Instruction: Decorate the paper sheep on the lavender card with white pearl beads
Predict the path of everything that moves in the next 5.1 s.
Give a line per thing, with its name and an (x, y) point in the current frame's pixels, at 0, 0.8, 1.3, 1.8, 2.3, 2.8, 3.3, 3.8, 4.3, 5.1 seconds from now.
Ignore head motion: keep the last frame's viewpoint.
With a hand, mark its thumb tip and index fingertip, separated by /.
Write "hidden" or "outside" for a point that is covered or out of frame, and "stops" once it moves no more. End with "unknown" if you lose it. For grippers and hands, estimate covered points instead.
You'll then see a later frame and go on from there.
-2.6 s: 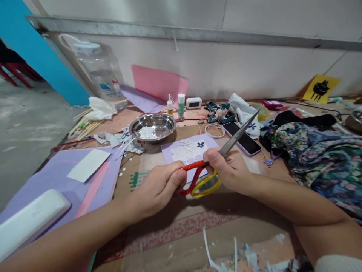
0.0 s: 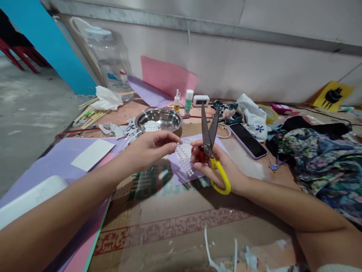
scissors with red and yellow handles: (210, 153) (213, 151) (215, 153) (216, 153) (217, 154) (219, 139) (221, 157) (213, 162) (213, 161) (210, 160)
strip of white pearl beads: (184, 160) (189, 160) (193, 158) (194, 157) (193, 158) (179, 171) (177, 173) stops
left hand: (178, 145)/(181, 146) (184, 152)/(185, 146) (193, 164)/(195, 157) (193, 165)/(194, 157) (191, 160)/(193, 157) (179, 160)/(178, 163) (177, 161)/(179, 166) (178, 162)/(179, 165) (176, 160)/(175, 162) (176, 160)/(175, 163)
right hand: (193, 166)/(192, 148) (194, 163)/(194, 145) (195, 163)/(197, 145) (195, 162)/(197, 146) (196, 163)/(198, 147) (203, 155)/(203, 131) (222, 165)/(213, 157) (214, 169)/(207, 163) (214, 169)/(207, 162) (211, 167)/(209, 164)

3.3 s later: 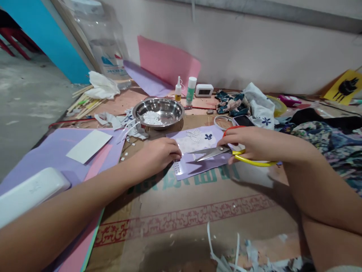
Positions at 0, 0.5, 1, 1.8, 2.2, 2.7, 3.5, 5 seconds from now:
scissors with red and yellow handles: (225, 150) (216, 156) (216, 155) (213, 153) (212, 153) (224, 123) stops
strip of white pearl beads: (177, 167) (177, 167) (177, 165) (177, 166) (176, 166) (173, 167) (172, 161) (173, 163)
left hand: (178, 155)/(179, 160) (179, 156)/(179, 159) (177, 153)/(176, 155) (177, 154)/(175, 156) (177, 153)/(175, 156) (177, 150)/(176, 152) (176, 139)/(175, 138) (174, 144)/(176, 144)
right hand: (226, 159)/(216, 150) (217, 163)/(209, 156) (216, 163)/(209, 155) (213, 161)/(211, 158) (216, 158)/(212, 160) (227, 126)/(221, 117) (179, 137)/(179, 138) (179, 143)/(181, 147)

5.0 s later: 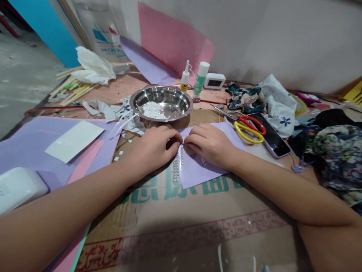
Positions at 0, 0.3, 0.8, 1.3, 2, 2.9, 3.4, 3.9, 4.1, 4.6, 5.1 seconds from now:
strip of white pearl beads: (177, 165) (177, 166) (176, 165) (176, 166) (176, 167) (175, 165) (180, 169) (181, 155) (177, 155) (185, 148) (186, 145)
left hand: (179, 142)/(181, 143) (179, 142)/(181, 143) (178, 142)/(180, 143) (177, 146)/(182, 147) (175, 145)/(180, 148) (175, 141)/(179, 141) (173, 155)/(180, 157) (171, 138)/(178, 141) (175, 134)/(181, 135) (181, 135)/(181, 131) (183, 138)/(183, 131)
right hand: (186, 142)/(186, 147) (186, 142)/(188, 149) (188, 141)/(188, 148) (190, 145)/(187, 149) (193, 144)/(187, 149) (193, 143)/(187, 148) (193, 144)/(186, 146) (183, 150)/(178, 151) (182, 154)/(178, 156) (184, 143)/(189, 144) (187, 141)/(188, 141)

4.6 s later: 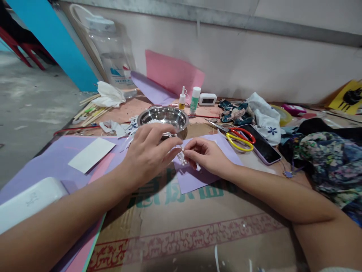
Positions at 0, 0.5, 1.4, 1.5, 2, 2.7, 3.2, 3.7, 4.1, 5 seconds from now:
scissors with red and yellow handles: (230, 133) (230, 133) (230, 133) (230, 133) (230, 133) (228, 132) (221, 148) (214, 159) (211, 160) (206, 163)
strip of white pearl beads: (182, 157) (183, 155) (174, 166) (171, 167) (170, 168) (168, 165) (166, 168) (168, 169) (166, 169) (164, 171)
left hand: (178, 146)/(178, 144) (180, 149)/(180, 143) (173, 155)/(171, 161) (170, 156)/(169, 163) (171, 156)/(170, 159) (171, 155)/(171, 157) (170, 156)/(172, 159) (171, 156)/(172, 159) (170, 157)/(171, 159) (169, 159)/(170, 162)
right hand: (181, 153)/(186, 154) (183, 151)/(185, 151) (180, 158)/(184, 166) (182, 158)/(186, 165) (211, 147)/(206, 150) (235, 139)/(227, 127) (225, 151)/(220, 136) (218, 168)/(209, 155) (213, 168)/(207, 156) (211, 171)/(204, 164)

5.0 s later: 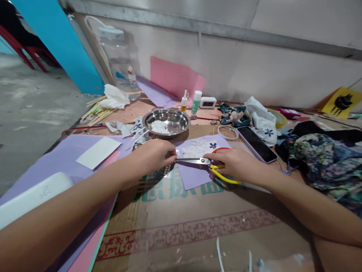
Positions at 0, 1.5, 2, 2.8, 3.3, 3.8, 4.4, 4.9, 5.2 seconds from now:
scissors with red and yellow handles: (207, 162) (228, 133) stops
strip of white pearl beads: (167, 168) (172, 154) (174, 155) hidden hidden hidden hidden (166, 165) (166, 167)
left hand: (172, 157)/(173, 160) (183, 151)/(182, 152) (186, 152)/(183, 153) (181, 156)/(182, 157) (181, 156)/(182, 156) (181, 156)/(182, 157) (181, 156)/(182, 156) (170, 153)/(182, 150) (161, 158)/(181, 159)
right hand: (212, 169)/(205, 162) (191, 151)/(189, 152) (186, 152)/(185, 154) (190, 151)/(189, 155) (189, 152)/(188, 156) (190, 151)/(189, 157) (192, 156)/(189, 159) (193, 154)/(189, 155) (192, 154)/(188, 154)

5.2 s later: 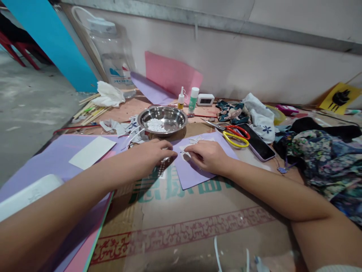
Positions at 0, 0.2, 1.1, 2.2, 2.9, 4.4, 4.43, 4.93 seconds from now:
strip of white pearl beads: (163, 166) (163, 170) (170, 166) (190, 158) (183, 161) (170, 170) stops
left hand: (158, 158)/(178, 158) (162, 159)/(170, 160) (163, 150)/(168, 157) (183, 151)/(179, 150) (182, 152)/(181, 152) (177, 159)/(174, 163) (176, 159)/(174, 163) (171, 155)/(174, 161)
right hand: (189, 153)/(185, 153) (189, 154)/(184, 154) (186, 157)/(182, 156) (187, 153)/(184, 155) (184, 158)/(176, 156) (230, 136)/(223, 128) (230, 136)/(222, 127) (227, 134)/(219, 127)

